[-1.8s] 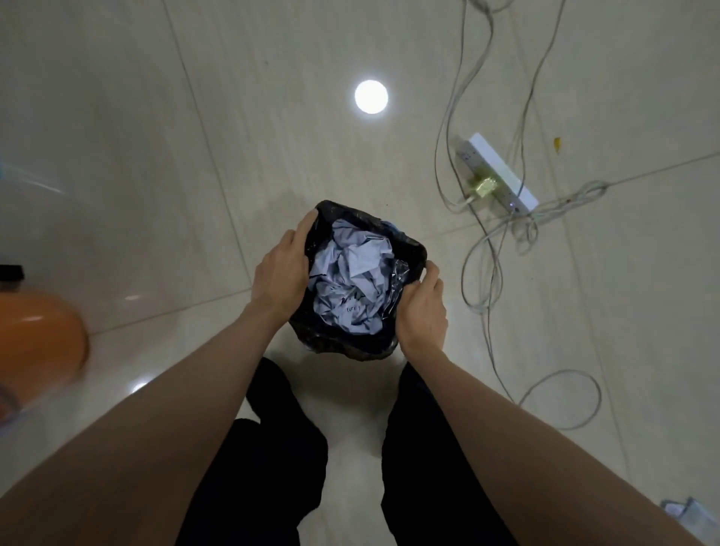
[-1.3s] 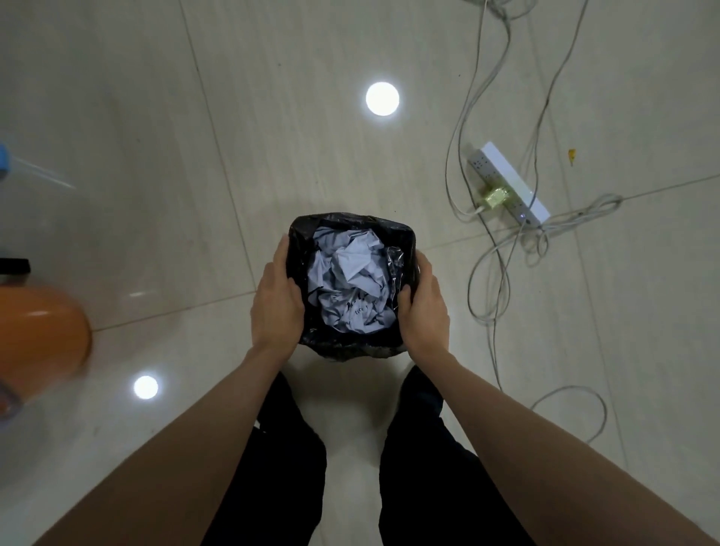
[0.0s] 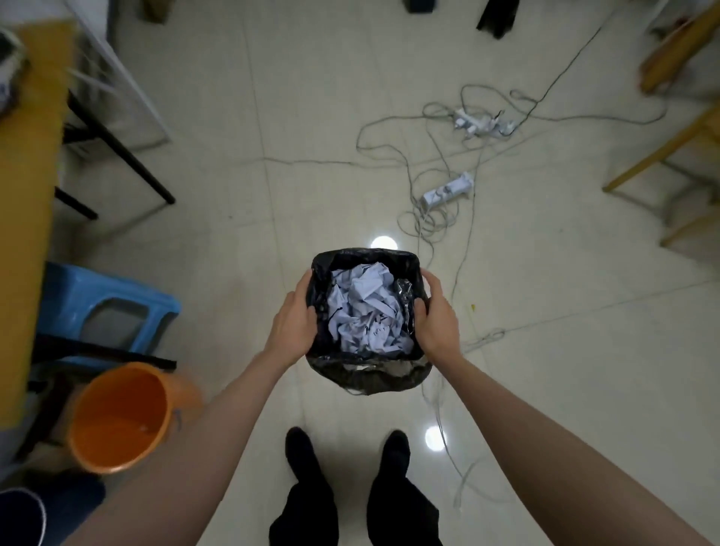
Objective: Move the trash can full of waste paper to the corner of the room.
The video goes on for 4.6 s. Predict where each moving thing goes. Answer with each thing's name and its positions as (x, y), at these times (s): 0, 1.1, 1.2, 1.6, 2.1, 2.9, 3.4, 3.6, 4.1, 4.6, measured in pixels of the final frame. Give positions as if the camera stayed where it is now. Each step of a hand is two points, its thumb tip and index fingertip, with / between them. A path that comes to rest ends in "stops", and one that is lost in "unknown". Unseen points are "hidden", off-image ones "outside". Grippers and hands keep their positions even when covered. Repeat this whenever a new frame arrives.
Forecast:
small square dark trash can: (367, 320) (488, 6) outside outside outside outside outside outside outside outside
black drawstring garbage bag of waste paper: (367, 315) outside outside outside outside outside outside outside outside outside
left hand: (308, 306)/(312, 267) outside outside outside outside outside outside outside outside outside
right hand: (420, 298)/(421, 272) outside outside outside outside outside outside outside outside outside

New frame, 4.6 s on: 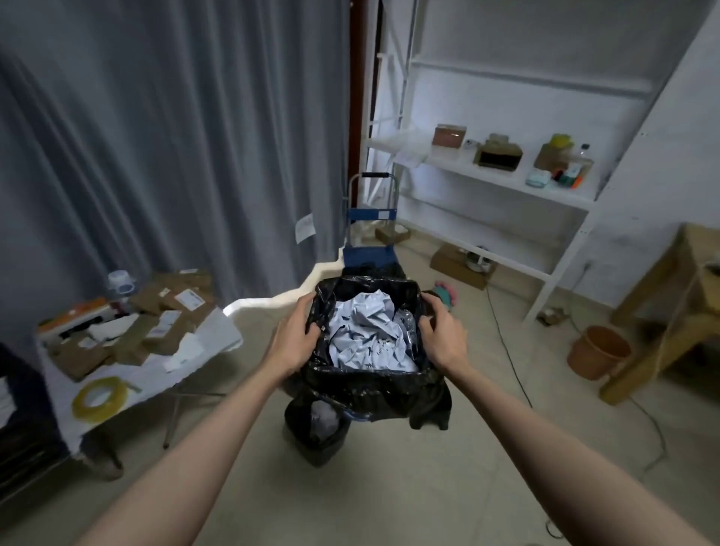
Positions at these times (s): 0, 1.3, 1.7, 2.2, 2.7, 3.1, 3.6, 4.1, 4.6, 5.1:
small square dark trash can: (370, 348) (411, 251) (378, 248) (366, 254) (361, 292) (350, 318) (348, 322) (348, 322) (352, 327) (357, 330)
black drawstring garbage bag of waste paper: (370, 341) (407, 256) (377, 254) (365, 262) (360, 298) (348, 323) (347, 327) (344, 323) (347, 328) (352, 332)
left hand: (313, 323)/(314, 292) (385, 239)/(377, 228) (353, 243)/(344, 231) (348, 252)/(334, 245) (347, 292)/(334, 286) (338, 321)/(327, 315) (336, 327)/(326, 319) (334, 324)/(326, 317) (338, 326)/(330, 320) (343, 329)/(337, 327)
right hand: (425, 317)/(424, 293) (430, 226)/(426, 219) (393, 225)/(388, 218) (373, 231)/(369, 226) (366, 272)/(360, 268) (357, 300)/(351, 297) (357, 305)/(352, 301) (355, 305)/(349, 301) (361, 309)/(356, 304) (363, 311)/(360, 308)

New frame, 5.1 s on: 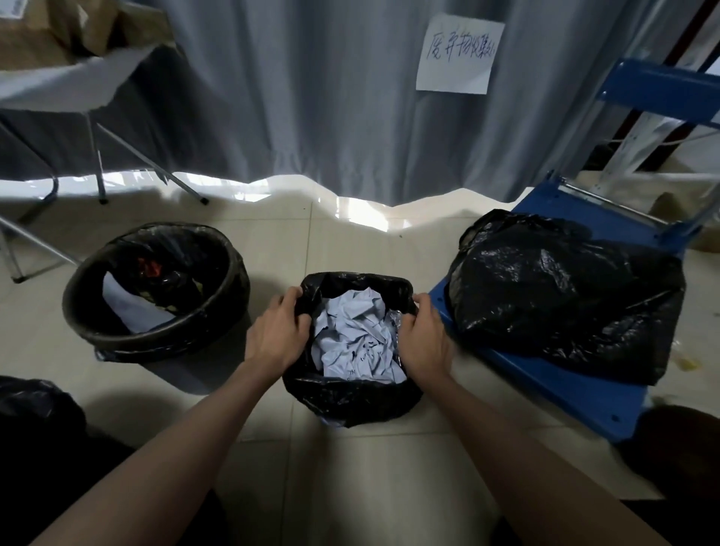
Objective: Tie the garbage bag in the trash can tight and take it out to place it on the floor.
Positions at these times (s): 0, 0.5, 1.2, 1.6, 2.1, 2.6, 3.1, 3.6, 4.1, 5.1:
black drawstring garbage bag of waste paper: (356, 343) (354, 347) (355, 338) (354, 341) (353, 335) (354, 337) (355, 331) (352, 329) (348, 328) (353, 323)
left hand: (304, 313)/(299, 296) (316, 262)/(320, 258) (344, 269)/(330, 265) (377, 279)/(381, 267) (355, 258)/(346, 259) (307, 271)/(310, 262) (306, 271)/(291, 273) (286, 295)/(276, 277) (409, 368)/(393, 361) (357, 365)/(363, 356)
right hand: (411, 312)/(414, 301) (413, 283)/(402, 289) (410, 261)/(394, 263) (398, 264)/(391, 264) (412, 260)/(406, 263) (409, 286)/(413, 284) (407, 288)/(422, 296) (433, 317)/(443, 313) (418, 344)/(423, 320) (442, 316)/(449, 301)

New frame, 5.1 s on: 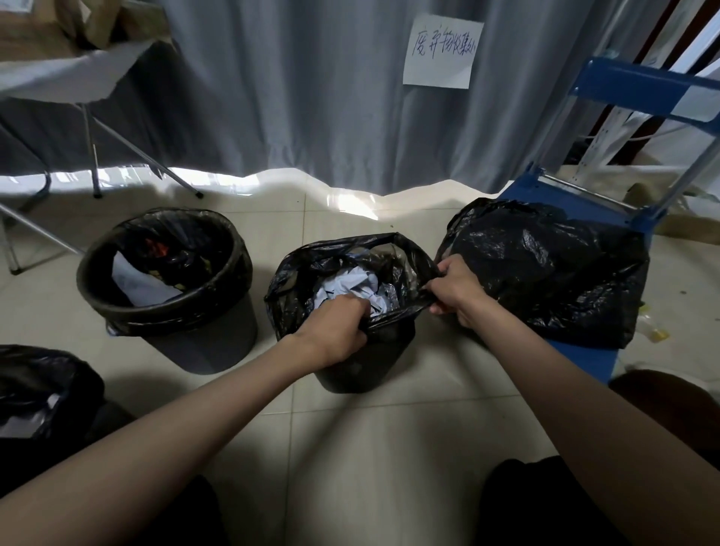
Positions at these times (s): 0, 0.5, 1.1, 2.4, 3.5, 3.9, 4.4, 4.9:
left hand: (357, 329)/(362, 322) (341, 310)/(359, 321) (346, 322)/(354, 300) (274, 234)/(265, 232) (298, 184)/(286, 196) (328, 201)/(323, 190) (309, 182)/(300, 183) (361, 202)/(357, 199)
right hand: (432, 285)/(438, 272) (379, 322)/(373, 307) (415, 317)/(409, 315) (416, 285)/(433, 250) (385, 237)/(390, 205) (406, 200)/(399, 206) (412, 222)/(411, 221) (402, 215)/(406, 217)

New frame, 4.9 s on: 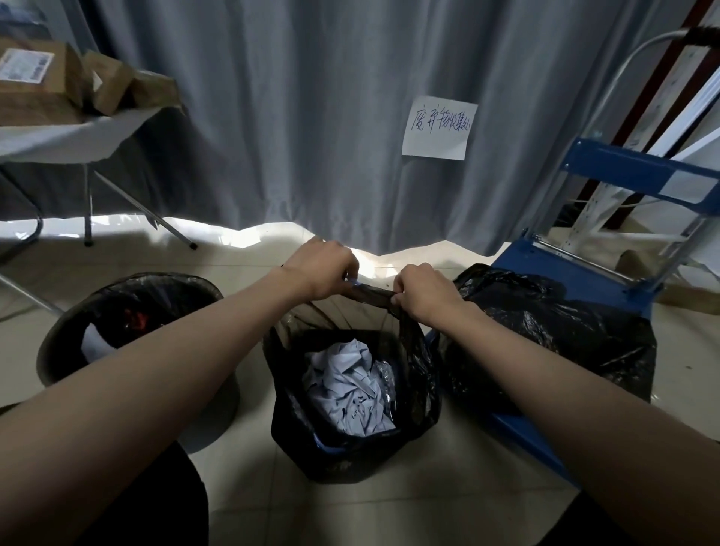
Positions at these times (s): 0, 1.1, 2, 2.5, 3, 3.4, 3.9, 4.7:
black drawstring garbage bag of waste paper: (352, 377) (340, 376) (344, 376) (343, 381) (341, 380) (342, 383) (341, 391) (341, 392)
left hand: (357, 280)/(353, 276) (374, 245)/(376, 248) (325, 307)/(325, 298) (368, 293)/(357, 279) (361, 284)/(357, 284) (348, 288)/(340, 287) (316, 365)/(307, 356) (345, 373)/(345, 373)
right hand: (400, 296)/(404, 297) (365, 273)/(366, 274) (384, 258)/(383, 262) (363, 246)/(362, 249) (361, 302)/(367, 283) (382, 341)/(393, 333) (334, 438)/(332, 419) (356, 402)/(364, 395)

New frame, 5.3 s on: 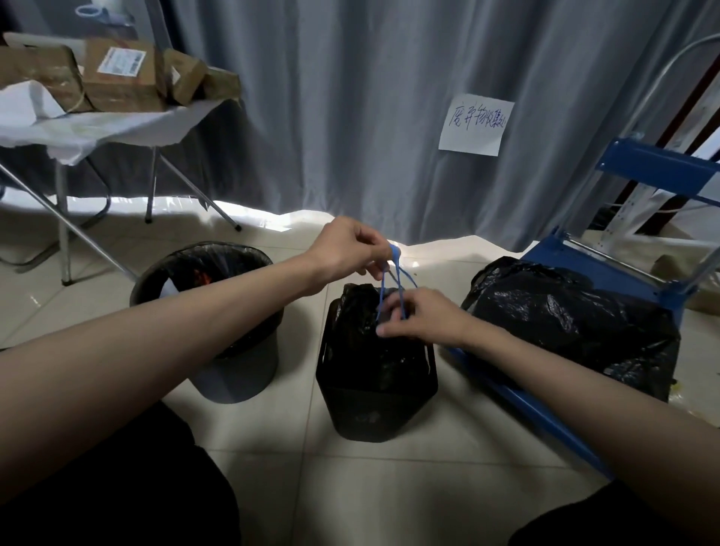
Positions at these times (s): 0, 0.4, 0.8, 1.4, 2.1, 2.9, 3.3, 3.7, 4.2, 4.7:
left hand: (388, 255)/(387, 263) (385, 306)/(386, 292) (381, 337)/(376, 330) (406, 294)/(396, 298) (407, 241)/(399, 248) (438, 222)/(418, 255) (402, 218)/(405, 237) (412, 218)/(414, 240) (407, 210)/(410, 232) (407, 273)/(401, 270)
right hand: (377, 330)/(380, 317) (397, 282)/(391, 289) (411, 255)/(405, 273) (393, 250)/(388, 249) (377, 286)/(367, 278) (429, 286)/(429, 292) (444, 281)/(442, 283) (436, 270)/(419, 281) (401, 265)/(389, 289) (419, 258)/(421, 270)

